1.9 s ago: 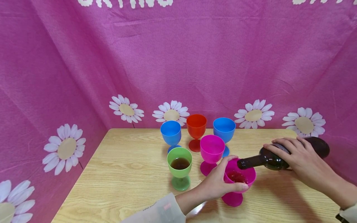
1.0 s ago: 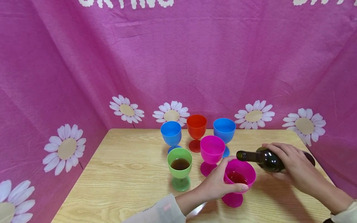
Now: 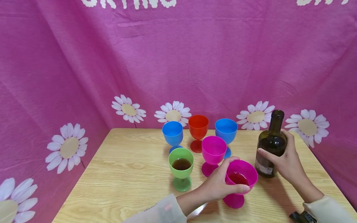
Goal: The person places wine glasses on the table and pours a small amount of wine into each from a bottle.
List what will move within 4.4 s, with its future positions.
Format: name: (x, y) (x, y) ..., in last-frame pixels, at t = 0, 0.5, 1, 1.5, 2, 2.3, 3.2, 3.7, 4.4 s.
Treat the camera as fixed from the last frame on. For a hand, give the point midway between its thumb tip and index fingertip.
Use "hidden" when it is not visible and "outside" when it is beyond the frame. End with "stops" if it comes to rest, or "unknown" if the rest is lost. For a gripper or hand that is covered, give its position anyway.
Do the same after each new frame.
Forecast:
left hand: (243, 168) (243, 169) (243, 169) (243, 169) (243, 168) (243, 167) (225, 139) (217, 141) (216, 143)

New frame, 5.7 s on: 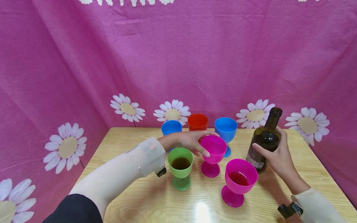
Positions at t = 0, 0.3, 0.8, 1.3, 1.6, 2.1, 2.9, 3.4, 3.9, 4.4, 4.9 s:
dark green wine bottle: (264, 142) (260, 140) (253, 141) (254, 146) (258, 147) (264, 144) (266, 143) stops
right hand: (262, 133) (256, 133) (249, 139) (244, 143) (241, 144) (247, 143) stops

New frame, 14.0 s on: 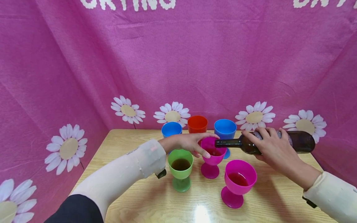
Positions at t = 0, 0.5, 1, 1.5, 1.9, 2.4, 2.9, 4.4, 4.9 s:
dark green wine bottle: (267, 142) (267, 144) (265, 146) (263, 149) (260, 151) (256, 152) (252, 151) (258, 145) (260, 145)
right hand: (247, 143) (247, 144) (246, 146) (246, 147) (245, 148) (244, 148) (242, 146) (254, 136) (258, 135)

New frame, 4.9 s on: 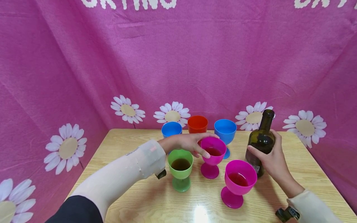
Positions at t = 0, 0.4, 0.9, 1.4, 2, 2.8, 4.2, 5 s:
left hand: (216, 146) (215, 146) (216, 146) (215, 145) (216, 139) (225, 123) (226, 125) (226, 126)

